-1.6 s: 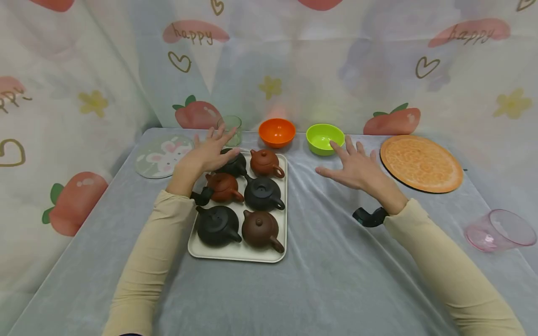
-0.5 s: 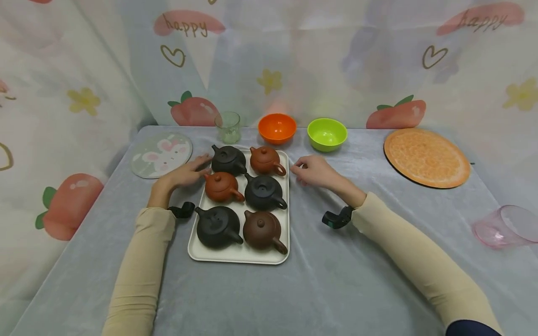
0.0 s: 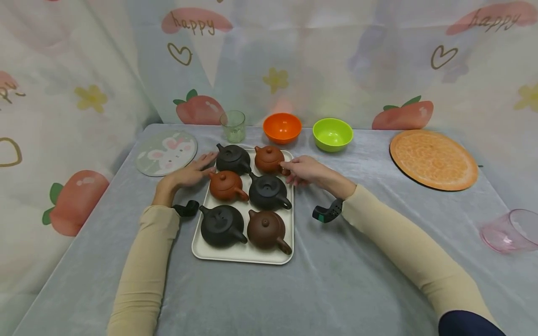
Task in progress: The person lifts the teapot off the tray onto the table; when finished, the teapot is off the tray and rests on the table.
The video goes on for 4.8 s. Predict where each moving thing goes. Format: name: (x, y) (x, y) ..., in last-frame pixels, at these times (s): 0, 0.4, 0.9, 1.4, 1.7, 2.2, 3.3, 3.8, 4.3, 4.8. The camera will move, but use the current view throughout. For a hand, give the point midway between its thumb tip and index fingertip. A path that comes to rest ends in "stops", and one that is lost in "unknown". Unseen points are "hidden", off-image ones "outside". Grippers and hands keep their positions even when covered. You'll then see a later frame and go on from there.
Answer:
small red clay teapot: (269, 159) (268, 158) (270, 158) (273, 158) (279, 156) (293, 156) (313, 159) stops
right hand: (284, 170) (283, 169) (283, 169) (287, 170) (295, 167) (310, 166) (328, 170) (329, 170) (328, 170) (333, 166)

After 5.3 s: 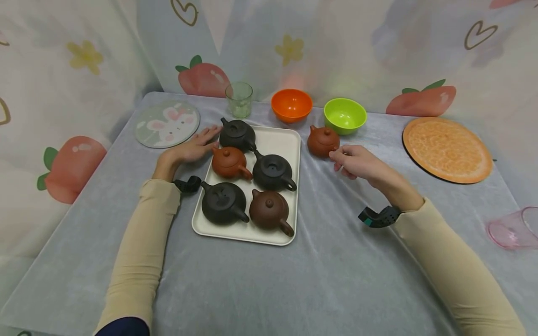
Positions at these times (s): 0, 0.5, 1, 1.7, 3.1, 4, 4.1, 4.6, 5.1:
flat black clay teapot: (272, 173) (272, 173) (272, 173) (273, 172) (278, 170) (297, 172) (299, 172) (310, 175) (319, 176)
right hand: (333, 159) (310, 174) (295, 182) (288, 186) (298, 183) (319, 186) (321, 186) (332, 189) (341, 191)

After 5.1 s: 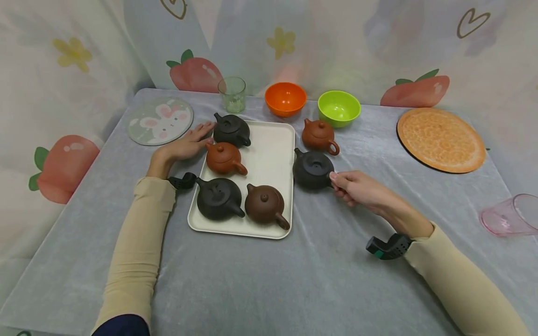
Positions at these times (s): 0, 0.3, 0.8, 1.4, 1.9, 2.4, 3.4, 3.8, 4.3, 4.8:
right hand: (335, 185) (339, 188) (340, 188) (340, 187) (342, 188) (345, 182) (294, 217) (282, 223) stops

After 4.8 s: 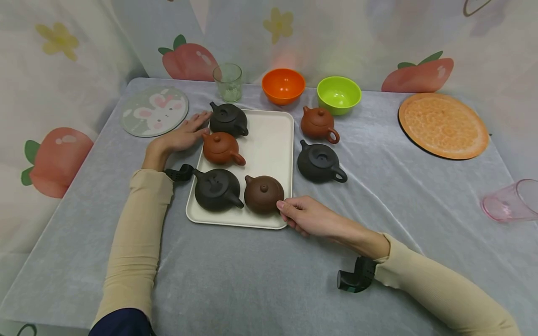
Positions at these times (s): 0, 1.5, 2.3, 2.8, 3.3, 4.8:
dark brown clay teapot: (264, 194) (287, 193) (307, 198) (317, 202) (321, 204) (321, 206)
right hand: (284, 216) (309, 217) (330, 222) (340, 227) (343, 229) (350, 213)

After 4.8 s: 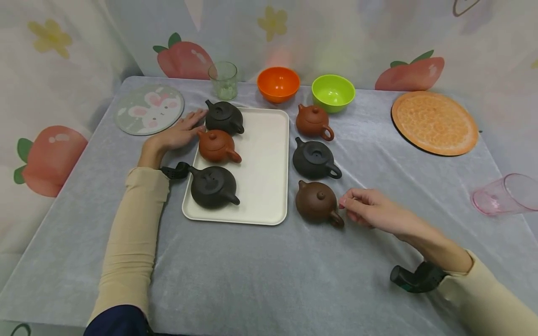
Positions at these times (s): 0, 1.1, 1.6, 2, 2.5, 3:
right hand: (345, 208) (286, 169) (267, 163) (252, 150) (237, 134) (234, 127)

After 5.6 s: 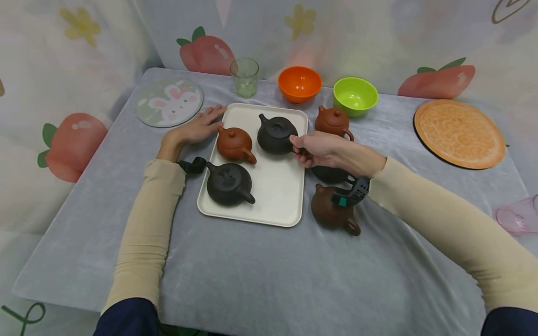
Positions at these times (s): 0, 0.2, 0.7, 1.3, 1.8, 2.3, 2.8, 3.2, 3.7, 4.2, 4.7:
round black clay teapot: (277, 135) (279, 137) (280, 147) (281, 151) (281, 157) (279, 164) (276, 175) (277, 187) (281, 203) (288, 223) (296, 236)
right hand: (294, 144) (296, 146) (299, 157) (303, 162) (305, 168) (306, 176) (305, 188) (309, 202) (316, 222) (325, 241) (333, 256)

